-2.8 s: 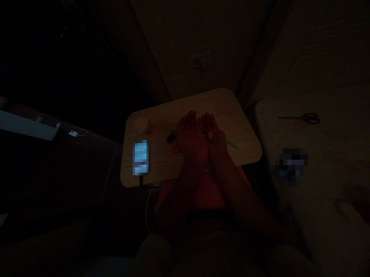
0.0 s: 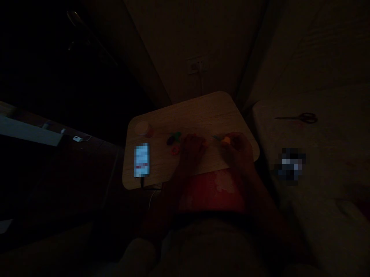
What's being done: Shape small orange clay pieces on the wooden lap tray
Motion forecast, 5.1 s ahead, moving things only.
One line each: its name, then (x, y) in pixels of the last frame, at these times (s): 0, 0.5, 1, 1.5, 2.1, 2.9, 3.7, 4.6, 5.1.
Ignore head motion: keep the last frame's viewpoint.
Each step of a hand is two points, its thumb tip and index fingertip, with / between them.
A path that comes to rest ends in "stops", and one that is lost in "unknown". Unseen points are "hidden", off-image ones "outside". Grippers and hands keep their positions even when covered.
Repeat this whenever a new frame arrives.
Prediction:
orange clay piece: (226, 141) (215, 147) (207, 160) (206, 157) (206, 158) (205, 155) (206, 157) (208, 162) (206, 162)
left hand: (206, 144)/(205, 142) (202, 150)/(201, 143) (208, 161)/(209, 158) (207, 156)/(207, 162) (210, 160)/(209, 154) (204, 155)/(203, 156) (206, 158)/(204, 156) (212, 163)/(211, 164) (207, 161)/(205, 168)
right hand: (222, 143)/(228, 137) (213, 151)/(213, 143) (207, 160)/(209, 160) (208, 155)/(206, 156) (208, 154)/(210, 158) (205, 155)/(206, 156) (224, 143)/(224, 143) (208, 163)/(209, 171) (206, 164)/(210, 171)

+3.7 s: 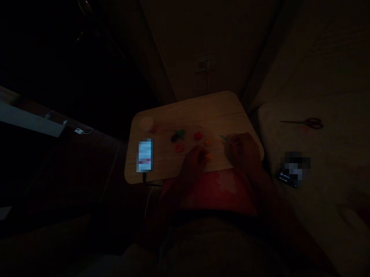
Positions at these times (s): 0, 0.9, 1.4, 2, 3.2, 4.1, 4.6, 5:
left hand: (210, 156)/(208, 155) (216, 162)/(215, 163) (210, 160)/(208, 167) (204, 149)/(209, 156) (218, 165)/(219, 153) (211, 151)/(212, 155) (215, 156)/(214, 159) unknown
right hand: (228, 143)/(228, 143) (211, 161)/(212, 170) (210, 163)/(212, 170) (215, 155)/(215, 164) (210, 156)/(210, 169) (208, 164)/(207, 146) (207, 163)/(203, 152) (205, 166)/(203, 158)

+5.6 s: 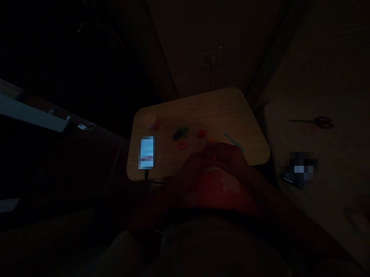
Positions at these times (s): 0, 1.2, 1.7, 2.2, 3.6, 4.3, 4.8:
left hand: (218, 158)/(218, 158) (218, 158)/(216, 159) (221, 165)/(219, 159) (218, 164)/(218, 160) (223, 169)/(222, 161) (219, 164)/(217, 161) (221, 168)/(218, 164)
right hand: (207, 161)/(203, 155) (209, 161)/(202, 154) (212, 164)/(209, 163) (214, 164)/(212, 161) (219, 165)/(215, 161) (216, 161)/(211, 159) (215, 162)/(206, 154)

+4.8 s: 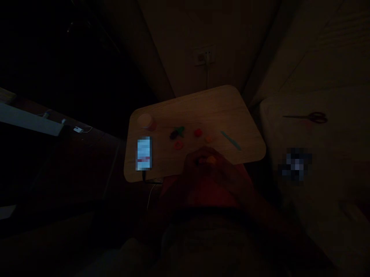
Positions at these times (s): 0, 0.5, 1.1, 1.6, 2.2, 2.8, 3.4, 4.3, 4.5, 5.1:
left hand: (218, 166)/(215, 162) (218, 168)/(216, 161) (217, 170)/(217, 162) (213, 160)/(215, 156) (215, 162)/(218, 159) (223, 171)/(222, 161) (224, 174)/(223, 164) (220, 165)/(222, 159) (219, 163)/(220, 157) (214, 158)/(212, 156)
right hand: (212, 161)/(203, 153) (212, 164)/(207, 158) (212, 165)/(209, 162) (206, 161)/(205, 159) (207, 162)/(210, 163) unknown

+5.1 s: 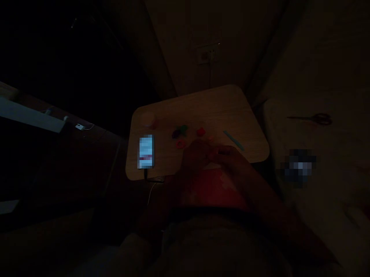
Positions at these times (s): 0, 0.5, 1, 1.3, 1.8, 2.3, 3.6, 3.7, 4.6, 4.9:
orange clay piece: hidden hidden hidden hidden (207, 152) (209, 155) (218, 159) (219, 160) stops
left hand: (217, 157)/(215, 155) (213, 153)/(216, 148) (213, 155)/(220, 149) (216, 155)/(220, 148) (214, 156)/(211, 147) (217, 160)/(214, 152) (222, 167)/(221, 157) (223, 166)/(222, 157) (223, 171)/(224, 157) (224, 171)/(223, 158)
right hand: (207, 156)/(212, 156) (203, 153)/(203, 154) (205, 156)/(207, 157) (206, 154)/(206, 154) (220, 143)/(221, 144) (217, 150)/(212, 143) (220, 157)/(218, 156) (221, 157)/(216, 155) (221, 160)/(211, 155) (218, 162)/(210, 158)

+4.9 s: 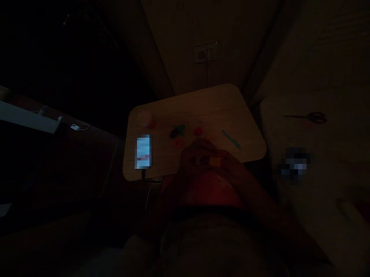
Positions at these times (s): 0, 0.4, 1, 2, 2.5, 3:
left hand: (221, 170)/(220, 158) (222, 167)/(219, 158) (217, 163)/(214, 157) (221, 164)/(220, 161) stops

